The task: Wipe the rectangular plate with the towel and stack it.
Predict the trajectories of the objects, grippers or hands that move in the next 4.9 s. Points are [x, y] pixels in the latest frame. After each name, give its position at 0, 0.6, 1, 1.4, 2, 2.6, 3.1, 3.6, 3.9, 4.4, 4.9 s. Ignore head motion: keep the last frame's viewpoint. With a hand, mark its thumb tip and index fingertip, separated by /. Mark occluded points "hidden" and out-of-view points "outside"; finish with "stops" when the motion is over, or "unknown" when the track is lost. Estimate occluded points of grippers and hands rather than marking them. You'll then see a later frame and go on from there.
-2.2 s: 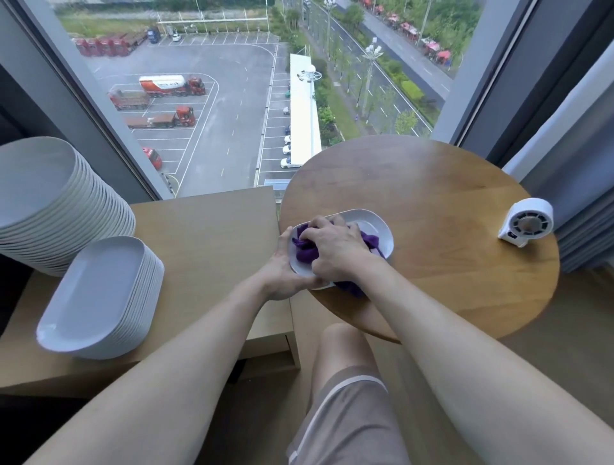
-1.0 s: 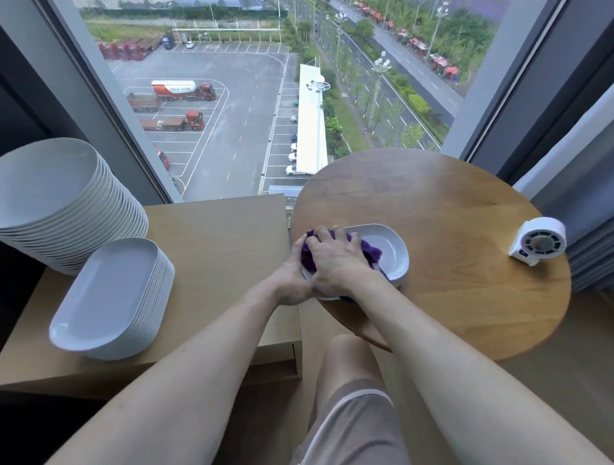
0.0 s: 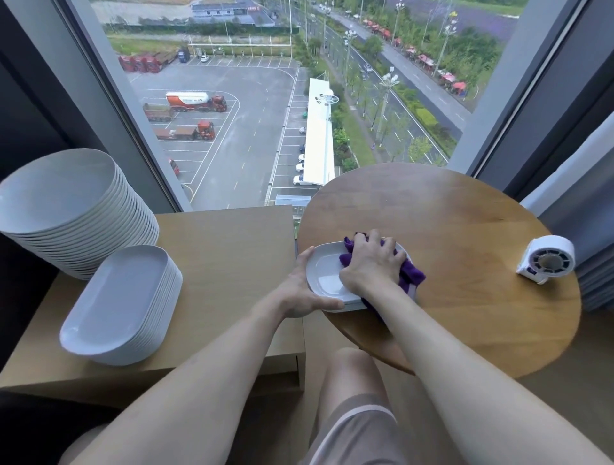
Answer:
purple towel: [382, 268] [366, 296] [404, 281] [362, 272] [376, 291] [378, 289] [379, 289] [382, 286] [375, 284] [291, 339] [226, 368]
white rectangular plate: [358, 272] [361, 272] [359, 271] [362, 270] [359, 272] [359, 270] [359, 267] [359, 266] [336, 259] [201, 281] [96, 311]
left hand: [339, 306]/[312, 249] [342, 310]/[313, 249] [338, 308]/[311, 250] [339, 305]/[312, 248] [339, 308]/[316, 249] [316, 278]/[309, 263] [314, 278]/[315, 268] [314, 265]/[311, 256] [290, 272]/[283, 262] [147, 313]/[134, 307] [60, 355]/[33, 358]
right hand: [351, 265]/[358, 249] [344, 299]/[335, 276] [380, 269]/[383, 255] [322, 288]/[321, 259] [359, 295]/[351, 269] [364, 294]/[358, 269] [364, 297]/[360, 270] [372, 293]/[366, 260] [368, 289]/[369, 251] [295, 320]/[288, 289] [221, 349]/[218, 314]

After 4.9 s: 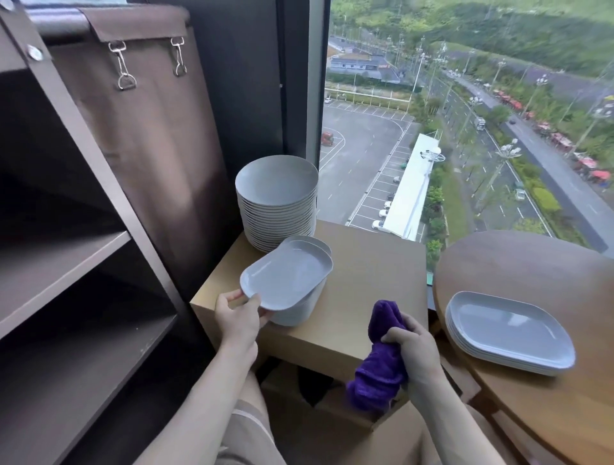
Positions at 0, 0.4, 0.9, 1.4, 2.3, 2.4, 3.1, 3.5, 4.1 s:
purple towel: [381, 359] [396, 372] [450, 369] [534, 340] [520, 341] [516, 341] [495, 337] [549, 357] [528, 347]
left hand: [259, 296]/[244, 290] [264, 297]/[252, 295] [268, 293]/[246, 299] [382, 307]/[389, 300] [485, 348]/[455, 289] [485, 348]/[455, 289] [483, 353]/[457, 291] [483, 349]/[457, 290] [486, 355]/[455, 293]
right hand: [380, 342]/[383, 311] [395, 356]/[395, 328] [452, 353]/[453, 326] [532, 317]/[546, 297] [510, 343]/[513, 305] [499, 333]/[506, 304] [479, 341]/[456, 309] [547, 363]/[513, 328] [495, 308]/[503, 299]

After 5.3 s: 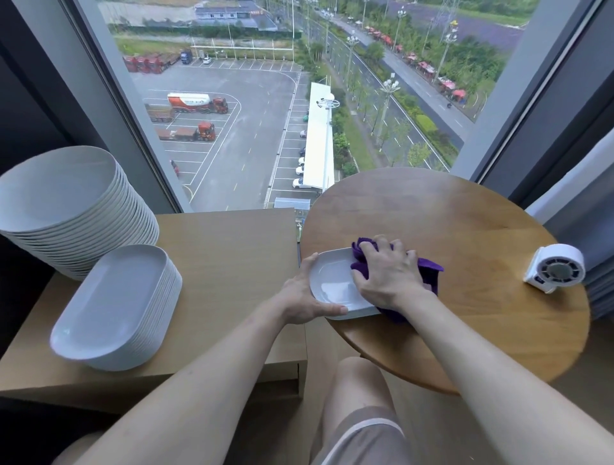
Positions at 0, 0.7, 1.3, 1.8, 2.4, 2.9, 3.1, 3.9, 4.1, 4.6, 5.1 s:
purple towel: [393, 278] [370, 297] [395, 278] [359, 293] [410, 284] [362, 286] [357, 297] [409, 279] [405, 285] [403, 279] [399, 277]
left hand: [348, 314]/[316, 257] [349, 312]/[318, 254] [346, 314]/[317, 256] [345, 314]/[319, 254] [346, 314]/[322, 256] [344, 315]/[322, 254] [348, 315]/[323, 253] [348, 314]/[321, 255] [348, 314]/[316, 254] [341, 293]/[317, 261] [311, 284]/[314, 276]
right hand: [356, 271]/[365, 258] [348, 297]/[338, 291] [364, 262]/[370, 258] [330, 288]/[317, 286] [389, 261]/[389, 261] [323, 279]/[314, 274] [335, 290]/[323, 290] [377, 268]/[383, 263] [377, 283]/[380, 265] [375, 280]/[378, 264] [371, 279]/[376, 264]

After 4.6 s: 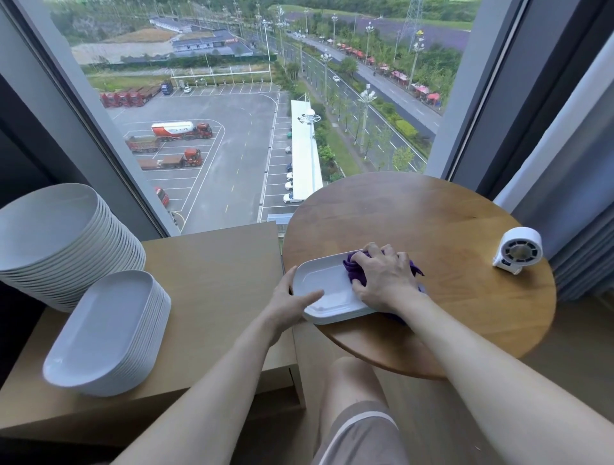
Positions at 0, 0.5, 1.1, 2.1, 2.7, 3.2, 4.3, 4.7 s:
purple towel: [380, 276] [376, 274] [380, 286] [268, 324] [241, 359] [284, 340] [368, 291] [366, 301]
white rectangular plate: [343, 284] [340, 284] [341, 283] [157, 317] [92, 335] [94, 328] stops
white rectangular plate: hidden hidden [327, 306] [327, 306] [327, 306] [327, 306] [339, 291] [340, 289]
left hand: [322, 295]/[298, 268] [294, 290]/[295, 282] [290, 285]/[290, 274] [103, 368]/[85, 356] [50, 392]/[25, 387] [61, 381]/[38, 383] [338, 313]/[307, 262] [337, 316]/[299, 263]
right hand: [354, 279]/[355, 264] [350, 279]/[354, 264] [356, 283]/[357, 266] [250, 293]/[257, 274] [224, 323]/[228, 308] [269, 307]/[272, 292] [361, 263]/[375, 248] [352, 293]/[364, 263]

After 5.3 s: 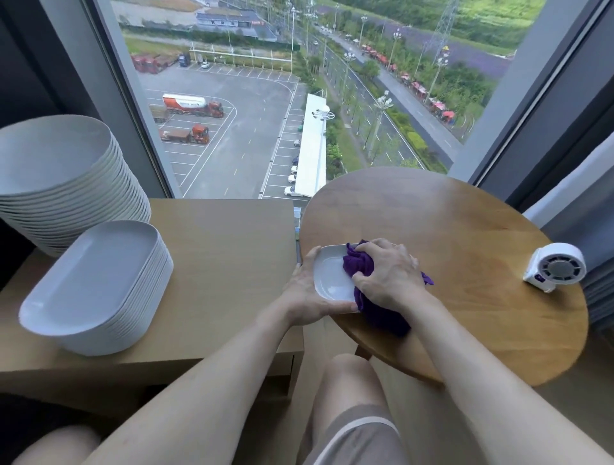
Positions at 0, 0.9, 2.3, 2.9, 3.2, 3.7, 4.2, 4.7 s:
purple towel: [376, 290] [410, 292] [417, 288] [344, 278] [362, 290] [400, 274] [351, 266] [418, 289]
right hand: [356, 272]/[353, 248] [407, 287]/[386, 280] [407, 275]/[387, 262] [337, 286]/[315, 269] [361, 300]/[333, 281] [379, 262]/[375, 257] [336, 275]/[324, 260] [405, 283]/[394, 278]

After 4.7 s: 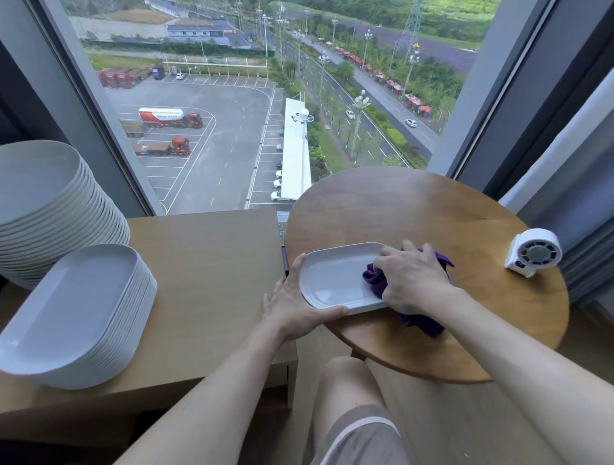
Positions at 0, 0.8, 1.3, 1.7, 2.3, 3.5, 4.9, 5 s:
purple towel: [406, 288] [342, 285] [401, 299] [365, 303] [366, 303] [223, 319] [240, 332] [256, 325]
white rectangular plate: [352, 277] [357, 277] [357, 280] [359, 278] [356, 274] [127, 275] [50, 307] [50, 307]
left hand: [349, 307]/[309, 252] [345, 312]/[314, 253] [350, 309]/[311, 252] [353, 312]/[301, 248] [315, 278]/[310, 254] [73, 328]/[44, 310] [31, 376]/[9, 370] [97, 358]/[86, 347]
right hand: [392, 282]/[382, 279] [319, 279]/[306, 269] [384, 289]/[381, 275] [359, 303]/[349, 273] [359, 303]/[352, 271] [226, 333]/[208, 289] [242, 338]/[226, 300] [258, 328]/[243, 290]

